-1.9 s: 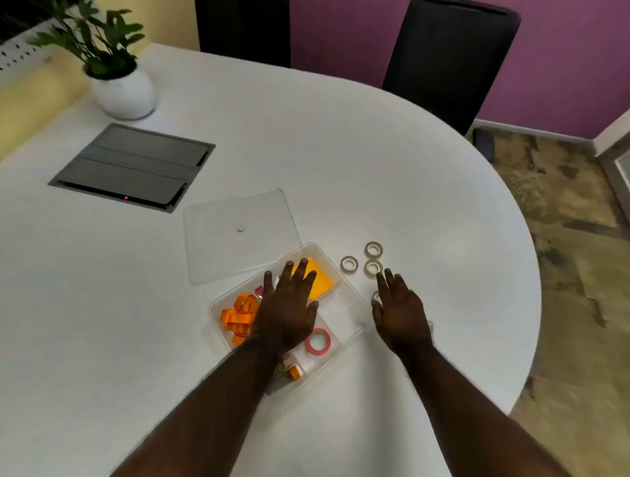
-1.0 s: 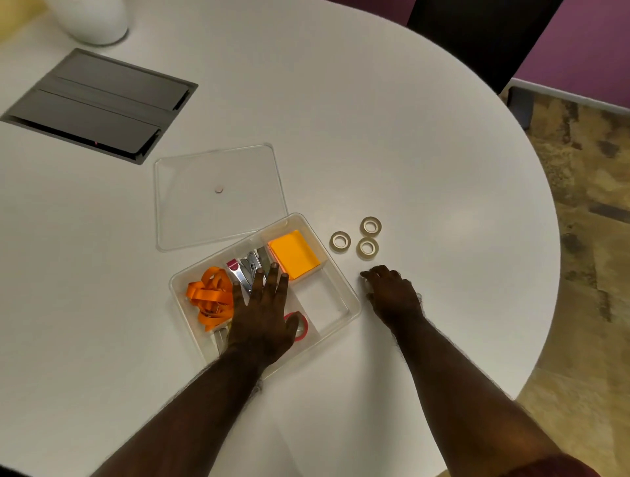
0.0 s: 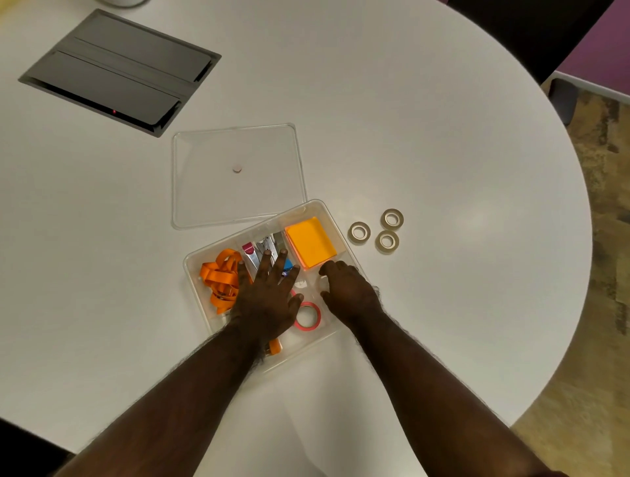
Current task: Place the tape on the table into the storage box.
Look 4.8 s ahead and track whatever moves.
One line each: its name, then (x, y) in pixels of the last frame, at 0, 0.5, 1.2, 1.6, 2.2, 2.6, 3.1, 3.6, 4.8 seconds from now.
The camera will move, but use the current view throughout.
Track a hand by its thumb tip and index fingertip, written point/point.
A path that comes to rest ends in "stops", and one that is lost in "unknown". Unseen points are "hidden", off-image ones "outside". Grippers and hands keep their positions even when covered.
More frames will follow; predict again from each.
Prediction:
small clear tape roll: (358, 232) (358, 232) (355, 232) (362, 222) (350, 268) (341, 299) stops
right hand: (320, 295)/(321, 272) (318, 292)/(322, 274) (362, 239)/(359, 228) (360, 228)/(366, 208) (334, 301)/(339, 284) (348, 260)/(354, 250) (379, 252)/(388, 234) (372, 255)/(382, 230) (330, 279)/(332, 260)

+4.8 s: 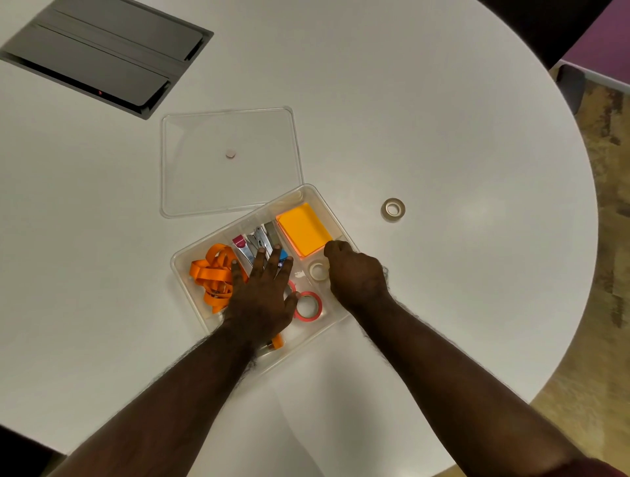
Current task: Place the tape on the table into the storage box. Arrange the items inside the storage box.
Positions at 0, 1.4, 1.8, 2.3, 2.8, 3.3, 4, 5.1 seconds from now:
small clear tape roll: (393, 208) (347, 277) (343, 284) (337, 292) (334, 291) (338, 290) (332, 292) (334, 295)
left hand: (302, 291)/(289, 253) (302, 290)/(289, 252) (302, 292)/(289, 253) (246, 301)/(235, 267) (224, 309)/(201, 275) stops
right hand: (328, 272)/(330, 251) (345, 295)/(339, 262) (344, 293)/(339, 265) (345, 272)/(347, 261) (341, 270)/(341, 264) (347, 290)/(351, 278) (341, 292)/(347, 270) (343, 284)/(341, 279)

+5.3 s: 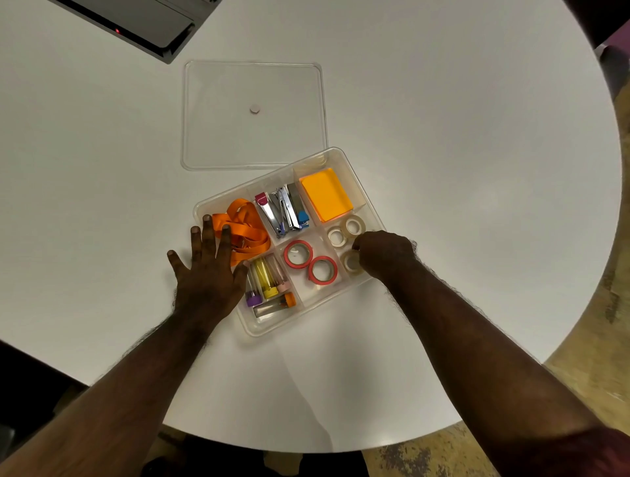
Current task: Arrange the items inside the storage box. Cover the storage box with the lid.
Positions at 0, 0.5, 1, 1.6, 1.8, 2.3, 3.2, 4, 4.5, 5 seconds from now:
small clear tape roll: (353, 226) (353, 226) (350, 225) (345, 231) (339, 233) stops
clear plastic lid: (254, 112) (254, 112) (254, 112) (254, 112) (254, 112) (254, 112) (254, 112) (254, 112) (253, 111) (243, 104)
left hand: (247, 263)/(222, 225) (247, 263)/(222, 226) (247, 261)/(222, 226) (248, 264)/(223, 226) (248, 263)/(224, 226) (248, 263)/(223, 224) (249, 260)/(224, 223) (179, 163)/(170, 135) (193, 163)/(178, 157) (177, 143)/(175, 137)
right hand: (365, 251)/(359, 245) (370, 250)/(364, 244) (357, 237)/(358, 228) (345, 241)/(352, 231) (339, 245)/(346, 233) (358, 234)/(353, 223) (353, 242)/(351, 238) (340, 168)/(333, 156) (307, 130)/(322, 147) (323, 123)/(326, 125)

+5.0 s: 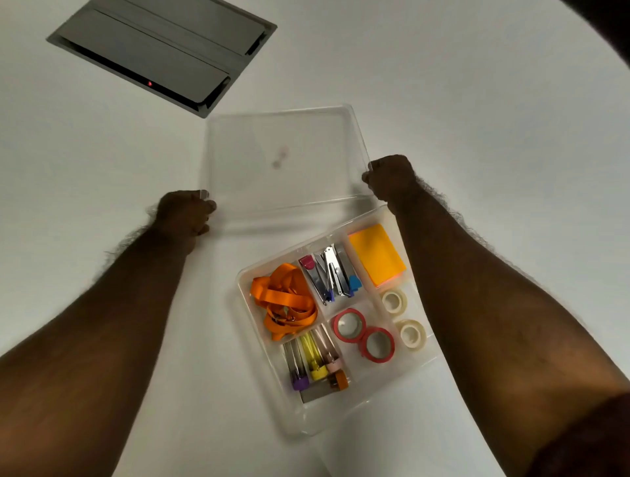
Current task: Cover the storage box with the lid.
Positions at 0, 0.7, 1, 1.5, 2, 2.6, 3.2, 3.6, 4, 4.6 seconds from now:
clear plastic lid: (283, 159) (305, 194) (344, 289) (362, 313) (355, 315) (352, 310) (350, 309) (351, 308) (353, 313) (352, 313)
clear compartment storage box: (342, 311) (342, 311) (342, 311) (342, 311) (342, 311) (342, 311) (342, 311) (342, 311) (354, 320) (352, 320)
left hand: (216, 204)/(213, 196) (180, 249)/(219, 256) (212, 291)/(197, 256) (258, 329)/(236, 290) (265, 330)/(242, 297) (260, 324)/(243, 292) (253, 326)/(237, 291) (253, 322)/(235, 290) (271, 351)/(263, 337) (295, 427)/(286, 413)
right hand: (372, 178)/(372, 178) (441, 185)/(442, 170) (476, 207)/(453, 199) (442, 259)/(438, 244) (428, 256)/(425, 247) (417, 248)/(409, 256) (389, 201)/(391, 216) (388, 201)/(391, 211) (439, 264)/(426, 273) (457, 336)/(447, 326)

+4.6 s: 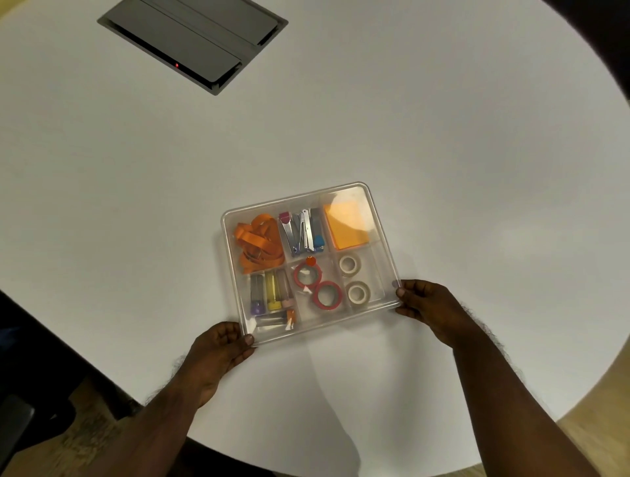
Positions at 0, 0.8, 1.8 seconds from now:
clear plastic lid: (310, 262) (344, 264) (390, 272)
clear compartment storage box: (310, 268) (344, 269) (389, 277)
left hand: (250, 342)/(246, 332) (271, 326)/(270, 301) (324, 306)/(316, 262)
right hand: (398, 293)/(393, 287) (423, 306)/(421, 295) (437, 340)/(457, 310)

